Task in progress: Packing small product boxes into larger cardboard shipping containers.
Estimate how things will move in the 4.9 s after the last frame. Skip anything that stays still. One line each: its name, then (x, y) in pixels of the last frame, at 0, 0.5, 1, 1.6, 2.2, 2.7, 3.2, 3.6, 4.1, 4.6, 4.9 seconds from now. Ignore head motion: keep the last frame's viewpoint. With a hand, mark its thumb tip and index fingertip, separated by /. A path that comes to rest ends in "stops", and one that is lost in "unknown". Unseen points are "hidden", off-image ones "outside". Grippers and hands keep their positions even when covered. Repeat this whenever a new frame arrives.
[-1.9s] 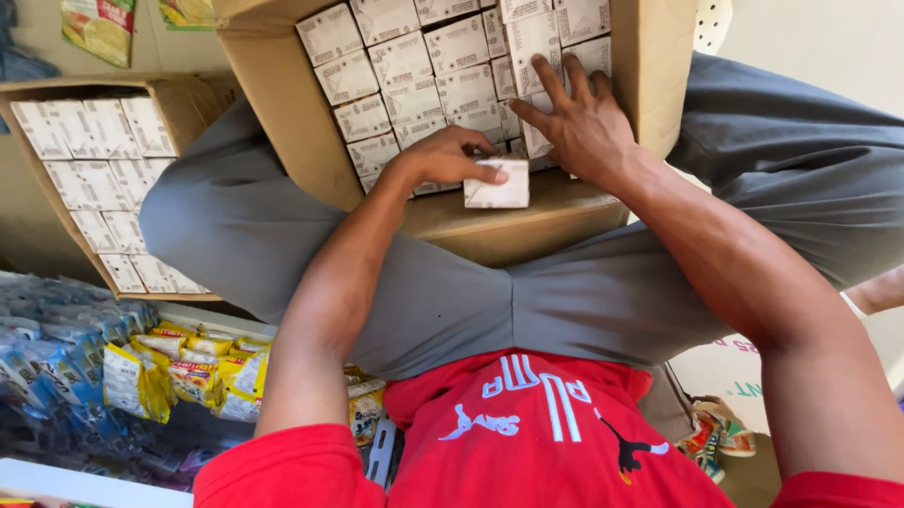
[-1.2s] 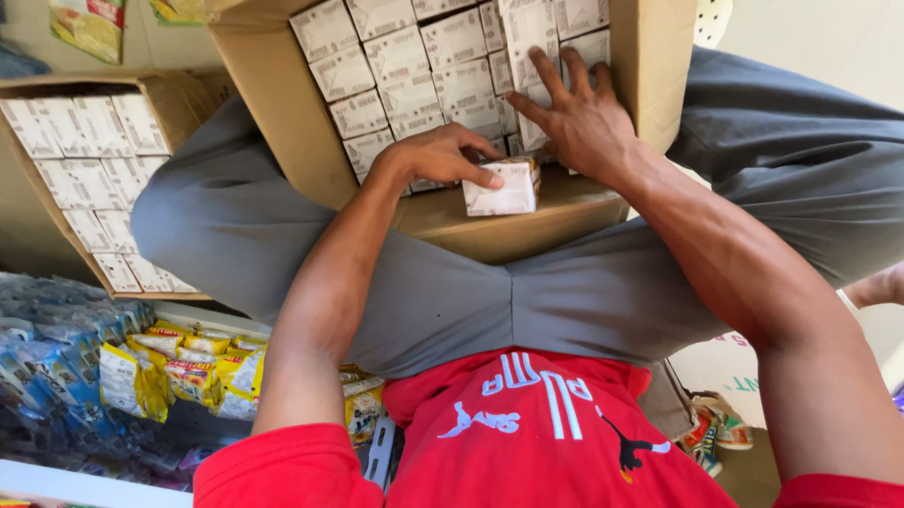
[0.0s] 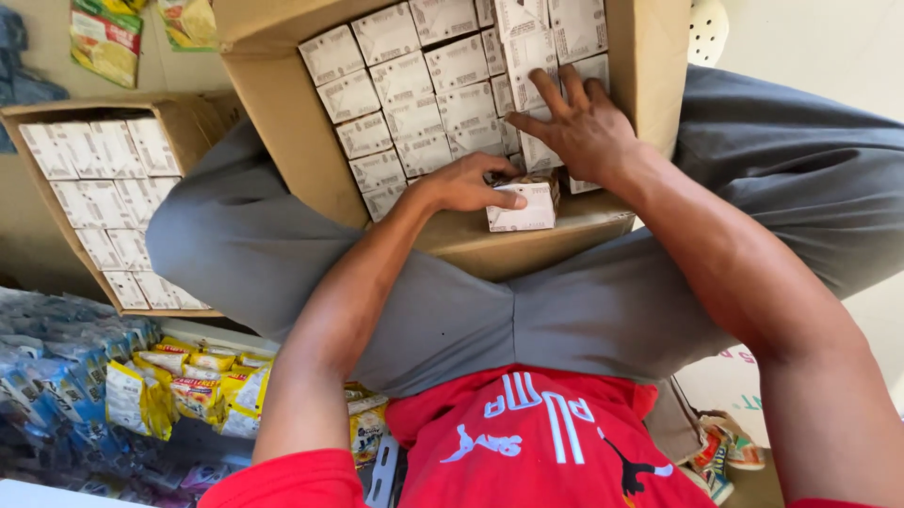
small white and brown product box: (521, 206) (522, 208) (534, 206) (539, 195) (542, 192) (538, 190) (543, 199) (542, 210) stops
large open cardboard carton: (456, 113) (456, 113) (456, 113) (456, 113) (456, 113) (456, 113) (456, 113) (456, 113) (446, 141) (462, 140) (462, 142)
left hand: (522, 204)/(517, 178) (522, 207)/(513, 178) (534, 211)/(518, 186) (531, 205)/(505, 187) (537, 198)/(512, 176) (541, 198)/(508, 170) (542, 193)/(511, 165) (423, 38)/outside (315, 28)/(316, 34) (339, 18)/outside outside
right hand: (564, 153)/(508, 116) (564, 166)/(509, 118) (564, 154)/(517, 112) (569, 167)/(522, 112) (556, 191)/(524, 106) (555, 194)/(524, 103) (558, 198)/(524, 109) (492, 134)/(488, 64) outside outside outside

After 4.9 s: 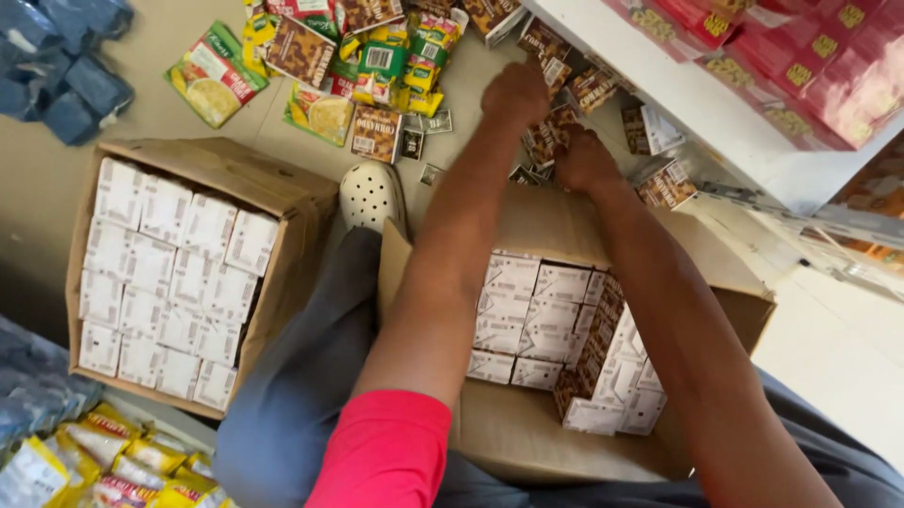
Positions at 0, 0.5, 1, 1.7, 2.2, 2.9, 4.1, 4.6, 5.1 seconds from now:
small white and brown product box: (551, 137) (551, 136) (508, 124) (639, 257) (611, 342) (629, 290) (605, 305) (628, 277) (624, 282)
left hand: (539, 96)/(526, 65) (543, 111)/(561, 80) (518, 88)/(494, 51) (652, 265)/(644, 165) (612, 337)/(576, 311) (605, 284)/(596, 263) (612, 283)/(605, 264) (607, 288)/(601, 261) (605, 288)/(597, 262)
right hand: (557, 149)/(568, 124) (539, 153)/(554, 107) (502, 150)/(527, 75) (619, 251)/(664, 216) (614, 328)/(607, 312) (603, 325)/(609, 299) (610, 317)/(600, 308) (610, 312)/(602, 289) (606, 311)/(594, 300)

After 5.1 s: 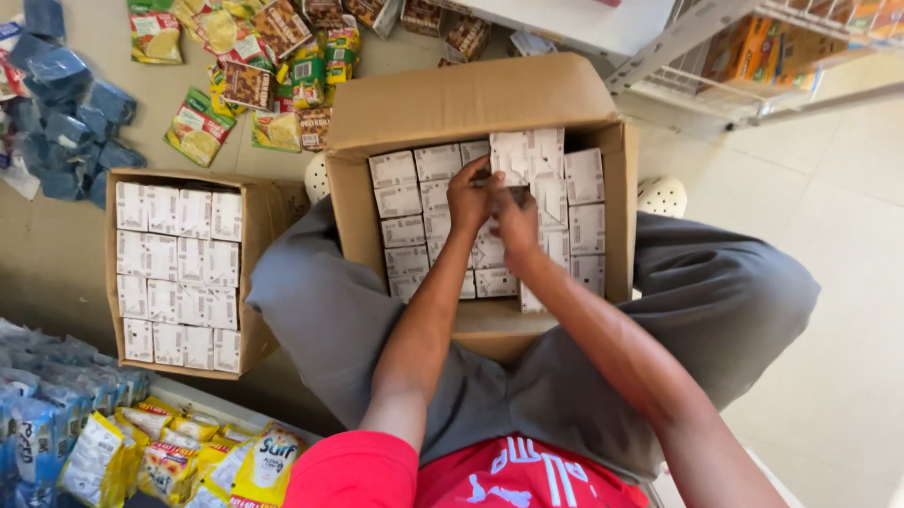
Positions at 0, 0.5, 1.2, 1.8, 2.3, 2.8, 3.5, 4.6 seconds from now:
small white and brown product box: (466, 37) (466, 37) (466, 37) (435, 85) (426, 104) outside (457, 218) (508, 278)
large open cardboard carton: (483, 212) (487, 227) (477, 232) (488, 235) stops
left hand: (502, 174)/(491, 157) (421, 133)/(396, 126) (430, 127)/(426, 147) (457, 115)/(432, 99) (439, 98)/(429, 107) outside (418, 205)/(449, 172) (505, 213)/(481, 223)
right hand: (498, 185)/(500, 190) (492, 126)/(498, 113) (447, 119)/(470, 126) (444, 93)/(465, 81) (435, 90)/(437, 100) (386, 17)/outside (545, 226)/(524, 206) (513, 272)/(510, 266)

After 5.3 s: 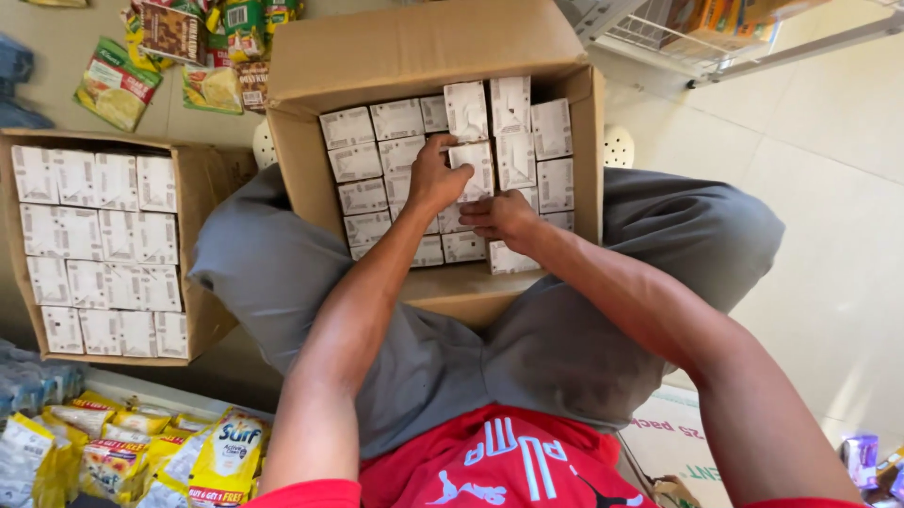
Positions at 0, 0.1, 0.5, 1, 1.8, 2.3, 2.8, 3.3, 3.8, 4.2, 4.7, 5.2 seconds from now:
small white and brown product box: (472, 172) (475, 171) (481, 170) (480, 171) (478, 167) (476, 169) (479, 168) (482, 171) (453, 162) stops
small white and brown product box: outside outside outside outside outside outside outside outside outside outside (463, 12) (431, 46)
large open cardboard carton: (444, 169) (444, 169) (444, 169) (444, 169) (444, 169) (444, 169) (444, 169) (444, 169) (418, 182) (431, 193) (404, 165) (412, 179)
left hand: (471, 164)/(454, 139) (466, 164)/(451, 141) (470, 163)/(460, 154) (471, 164)/(457, 149) (464, 168)/(460, 150) (481, 192)/(467, 174) (480, 188)/(462, 170) (487, 185)/(457, 168) (352, 73)/(329, 76) (373, 66)/(353, 89) (387, 72)/(373, 80) (402, 60)/(381, 76)
right hand: (483, 202)/(467, 204) (486, 197)/(476, 202) (491, 193)/(481, 203) (485, 191)/(480, 205) (488, 194)/(480, 201) (483, 199)/(479, 208) (484, 196)/(481, 205) (473, 204)/(478, 208) (416, 70)/(424, 63) (428, 72)/(441, 42) (452, 36)/outside (423, 49)/(435, 26)

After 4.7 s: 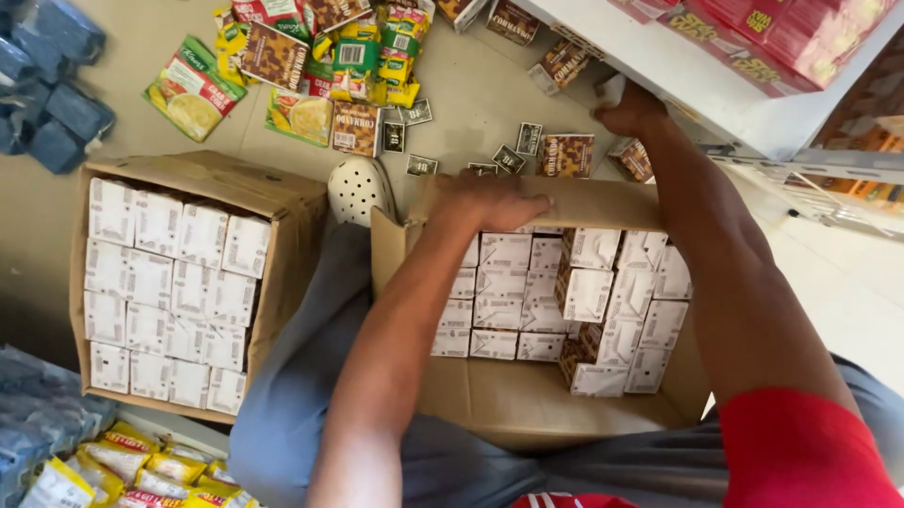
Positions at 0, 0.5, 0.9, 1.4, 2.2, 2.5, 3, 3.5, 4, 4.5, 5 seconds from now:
small white and brown product box: (610, 93) (566, 124) (542, 136) (525, 87) (682, 418) (599, 388) (590, 370) (590, 363) (586, 364) (576, 367) (579, 369)
left hand: (550, 203)/(516, 183) (559, 177)/(517, 166) (535, 163)/(519, 104) (492, 87)/(503, 33) (646, 366)/(633, 322) (580, 349)/(576, 324) (573, 342)/(570, 325) (567, 339)/(561, 317) (562, 340)/(559, 319) (557, 351)/(547, 305) (564, 348)/(554, 308)
right hand: (589, 115)/(627, 66) (555, 124)/(571, 97) (541, 140)/(538, 116) (551, 73)/(554, 33) (629, 346)/(635, 289) (581, 363)/(585, 341) (573, 354)/(566, 346) (577, 350)/(576, 341) (574, 354)/(574, 342) (577, 355)/(570, 339) (596, 350)/(585, 342)

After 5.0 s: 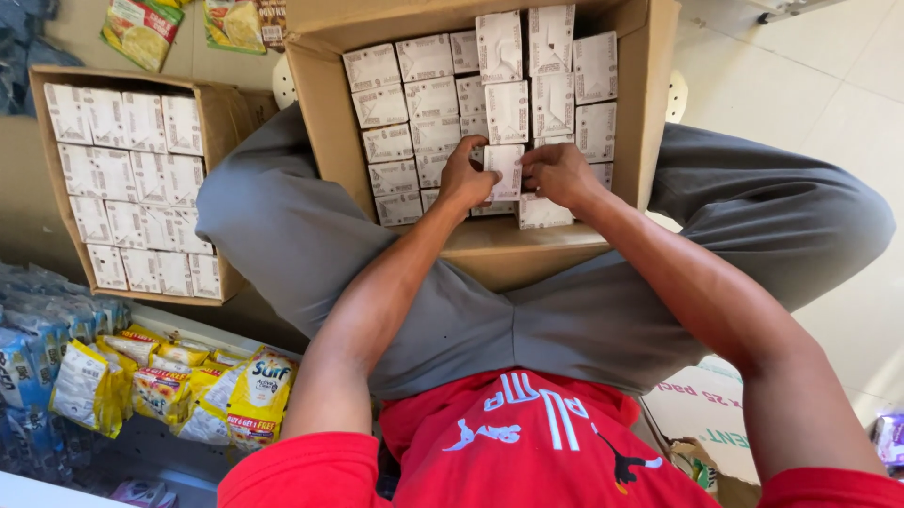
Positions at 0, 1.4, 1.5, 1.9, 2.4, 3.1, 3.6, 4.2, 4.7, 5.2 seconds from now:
small white and brown product box: (499, 47) (499, 47) (499, 47) (499, 47) (499, 47) (502, 47) (504, 45) (477, 35) stops
small white and brown product box: (507, 111) (507, 111) (507, 111) (507, 111) (507, 111) (513, 107) (511, 103) (484, 97) stops
small white and brown product box: (503, 172) (504, 168) (502, 166) (513, 163) (520, 165) (520, 168) (512, 166) (490, 157) stops
large open cardboard carton: (477, 121) (477, 121) (477, 121) (477, 121) (477, 121) (477, 121) (477, 121) (477, 121) (477, 121) (446, 113)
left hand: (500, 174)/(486, 140) (511, 167)/(494, 139) (510, 166)/(496, 141) (518, 160)/(506, 139) (526, 164)/(500, 150) (499, 78)/(463, 67) (497, 65)/(490, 50) (441, 55)/(418, 52) outside outside
right hand: (532, 169)/(523, 167) (530, 225)/(538, 204) (532, 223)/(531, 200) (537, 224)/(528, 208) (536, 216)/(540, 212) (539, 143)/(570, 86) (515, 156)/(547, 103) (476, 200)/(450, 181) (611, 382)/(613, 391) unknown

